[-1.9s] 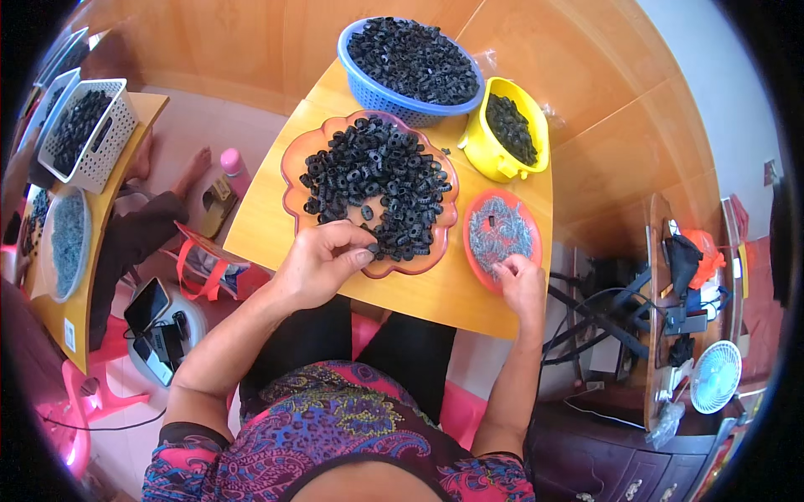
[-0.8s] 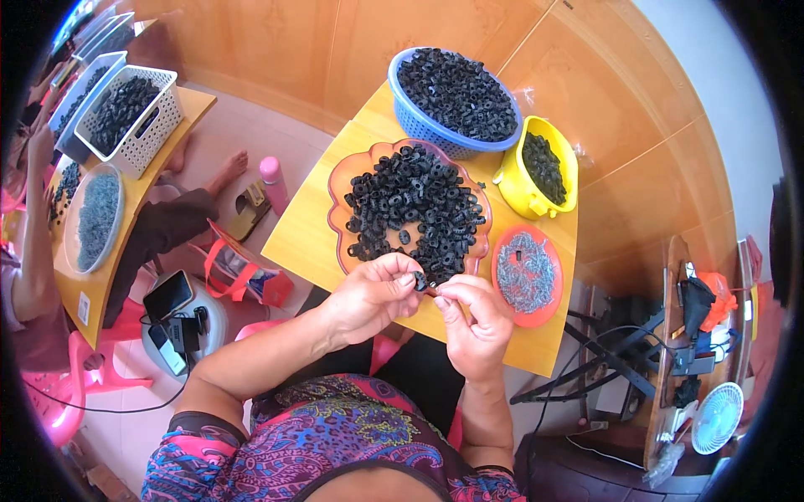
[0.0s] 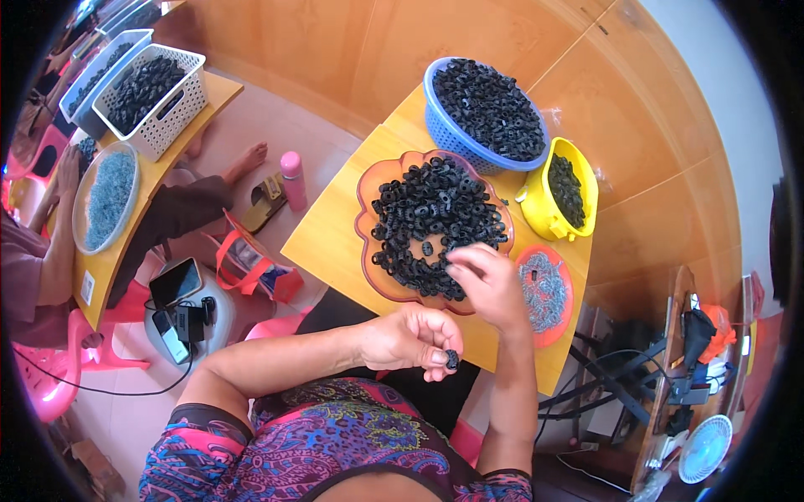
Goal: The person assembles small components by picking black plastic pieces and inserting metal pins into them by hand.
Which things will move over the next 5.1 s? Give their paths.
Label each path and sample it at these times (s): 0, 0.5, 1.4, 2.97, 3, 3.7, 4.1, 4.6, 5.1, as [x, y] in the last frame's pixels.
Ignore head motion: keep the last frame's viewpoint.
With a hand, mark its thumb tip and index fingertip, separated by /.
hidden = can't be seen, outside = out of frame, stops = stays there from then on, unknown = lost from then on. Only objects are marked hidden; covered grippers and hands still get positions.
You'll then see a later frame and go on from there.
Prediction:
black plastic piece: [452, 359] [451, 346] [445, 308] [440, 330] [441, 329] hidden hidden hidden hidden
black plastic piece: hidden hidden [463, 312] [445, 329] [446, 328] hidden hidden hidden hidden
left hand: [444, 359]/[459, 352] [445, 347]/[454, 341] [439, 310]/[449, 301] [440, 329]/[450, 325] [440, 328]/[451, 323] [424, 304]/[429, 289] [403, 250]/[412, 239] [417, 245]/[417, 230] [423, 245]/[429, 240]
right hand: [454, 268]/[452, 259] [423, 244]/[423, 243] [469, 317]/[471, 309] [447, 335]/[447, 325] [445, 335]/[445, 324] [547, 296]/[547, 290] [538, 327]/[541, 321] [541, 323]/[541, 317] [538, 318]/[541, 309]

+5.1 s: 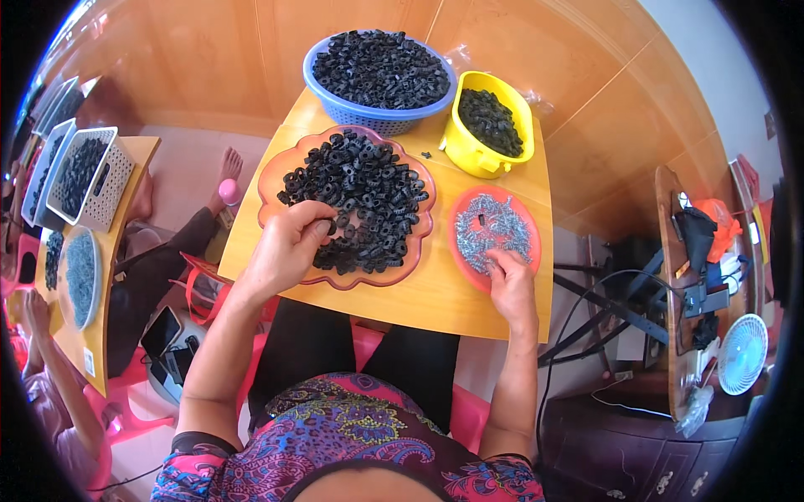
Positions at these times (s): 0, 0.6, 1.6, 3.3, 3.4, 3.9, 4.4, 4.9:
black plastic piece: [332, 227] [330, 240] [345, 256] [372, 295] [368, 283] [368, 269] [367, 271] [366, 285]
small metal pin: hidden [478, 264] [430, 278] hidden hidden hidden hidden hidden
black plastic piece: hidden hidden hidden hidden hidden [384, 258] [383, 274] [372, 284]
left hand: [325, 225]/[332, 218] [327, 245]/[332, 235] [341, 257]/[353, 249] [367, 301]/[372, 297] [360, 285]/[370, 283] [365, 274]/[373, 267] [365, 275]/[374, 265] [364, 287]/[373, 277]
right hand: [496, 262]/[496, 252] [478, 268]/[480, 260] [438, 282]/[437, 279] [338, 220]/[341, 218] [342, 219]/[345, 217] [397, 260]/[385, 250] [388, 278]/[386, 265] [375, 288]/[377, 281]

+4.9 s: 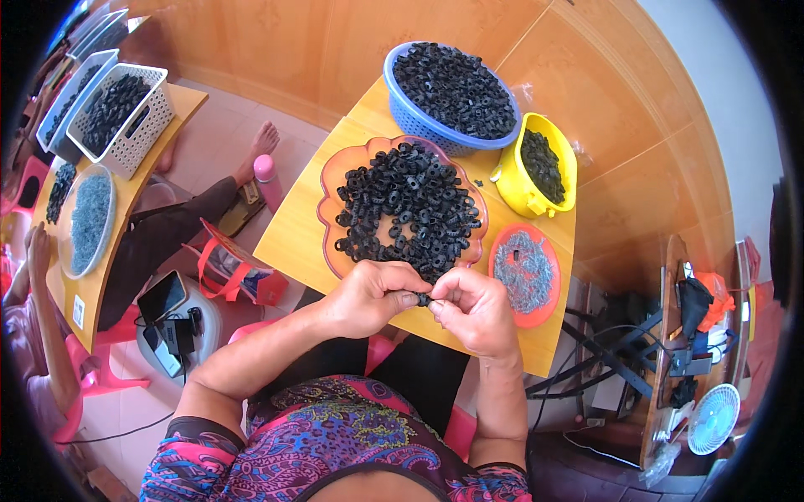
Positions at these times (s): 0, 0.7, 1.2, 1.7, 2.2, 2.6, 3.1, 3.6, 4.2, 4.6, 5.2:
black plastic piece: hidden hidden hidden hidden hidden [408, 266] [404, 300] [401, 306] [402, 300] [403, 308] [399, 320]
small metal pin: hidden hidden hidden hidden [466, 290] [446, 311] [414, 307] hidden hidden hidden hidden
black plastic piece: hidden hidden hidden hidden hidden hidden hidden hidden [394, 234] [415, 309] [404, 322]
left hand: [419, 302]/[429, 294] [421, 310]/[430, 301] [396, 258]/[399, 238] [355, 218]/[359, 205] [381, 213]/[385, 205] [399, 264]/[409, 251] [392, 299]/[405, 290] [394, 305]/[400, 299] [391, 301]/[403, 295] [395, 308]/[403, 300] [397, 322]/[402, 319]
right hand: [431, 305]/[436, 299] [429, 309]/[429, 306] [566, 189]/[553, 192] [462, 290]/[464, 287] [472, 300]/[472, 289] [451, 313]/[453, 305] [416, 312]/[421, 304] [423, 252]/[419, 237] [406, 237]/[399, 229] [421, 312]/[416, 302] [411, 329]/[411, 323]

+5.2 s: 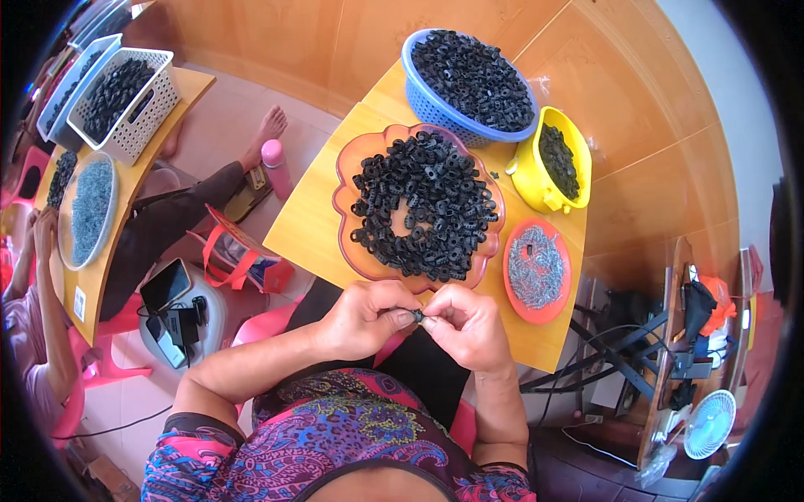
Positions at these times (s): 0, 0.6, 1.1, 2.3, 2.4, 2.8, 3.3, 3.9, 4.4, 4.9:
small metal pin: hidden hidden hidden hidden hidden hidden hidden hidden [538, 287] [505, 293]
left hand: [413, 316]/[419, 313] [412, 319]/[416, 317] [417, 337]/[426, 315] outside outside [497, 501]/[497, 499] [476, 368]/[483, 366] [380, 214]/[387, 202] [398, 229]/[401, 216] [411, 231]/[421, 229]
right hand: [428, 324]/[428, 318] [424, 324]/[427, 316] [505, 243]/[501, 240] [595, 219]/[594, 228] [583, 226]/[583, 236] [559, 258]/[561, 262] [535, 287]/[535, 277] [557, 288]/[563, 283] [538, 292]/[540, 284] [508, 297]/[511, 291]

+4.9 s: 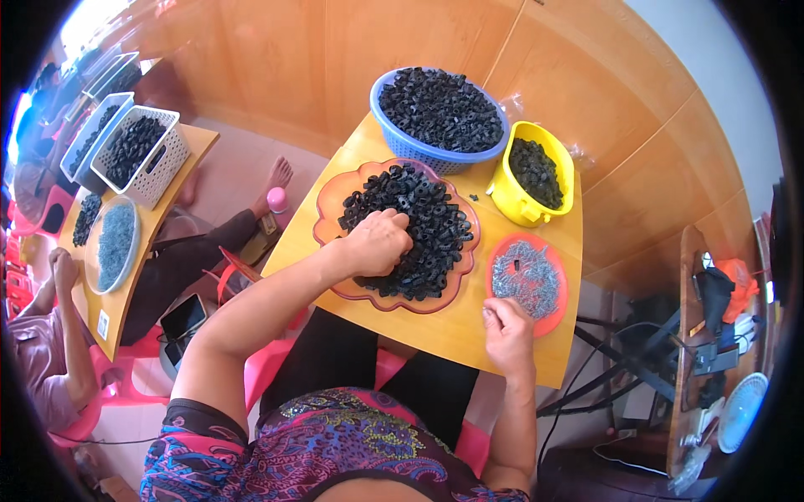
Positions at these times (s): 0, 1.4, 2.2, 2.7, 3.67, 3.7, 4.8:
black plastic piece: hidden [397, 335] [386, 314] [389, 323] [392, 337] [393, 337] hidden
black plastic piece: hidden hidden [416, 284] [400, 322] [397, 337] [398, 337] hidden
left hand: [393, 257]/[403, 255] [393, 340]/[403, 328] [376, 318]/[390, 310] [383, 325]/[395, 315] [395, 346]/[401, 336] [396, 347]/[402, 337] [400, 359]/[405, 342]
right hand: [490, 312]/[492, 305] [419, 302]/[419, 298] [416, 289]/[417, 282] [405, 327]/[404, 317] [400, 342]/[402, 337] [399, 342]/[401, 338] [522, 296]/[522, 285]

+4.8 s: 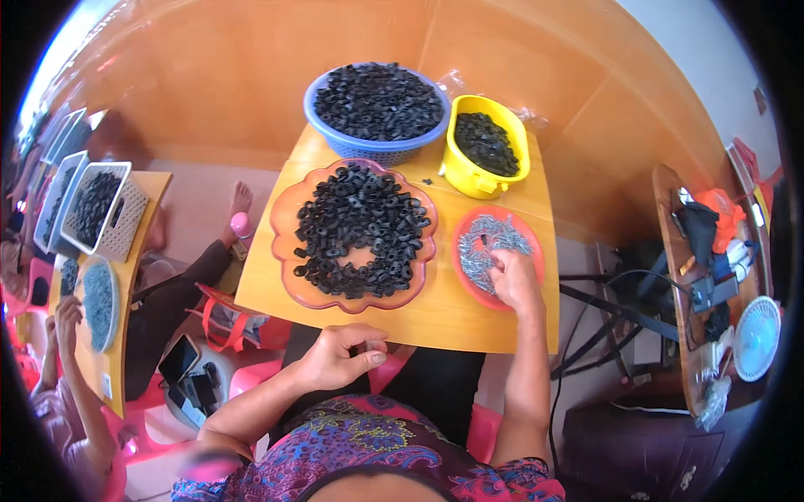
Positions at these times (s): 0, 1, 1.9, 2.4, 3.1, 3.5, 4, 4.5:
black plastic piece: hidden [352, 246] [380, 342] [382, 347] [381, 336] [382, 344] [374, 333] [366, 321]
left hand: [383, 358]/[385, 340] [359, 253]/[348, 249] [375, 349]/[377, 346] [380, 358]/[377, 350] [382, 346]/[391, 334] [383, 353]/[393, 339] [373, 344]/[380, 328] [364, 327]/[373, 316]
right hand: [496, 270]/[494, 259] [506, 260]/[507, 259] [466, 295]/[467, 283] [468, 326]/[464, 320] [395, 342]/[389, 335] [390, 347]/[391, 329] [365, 253]/[356, 249] [375, 273]/[368, 265]

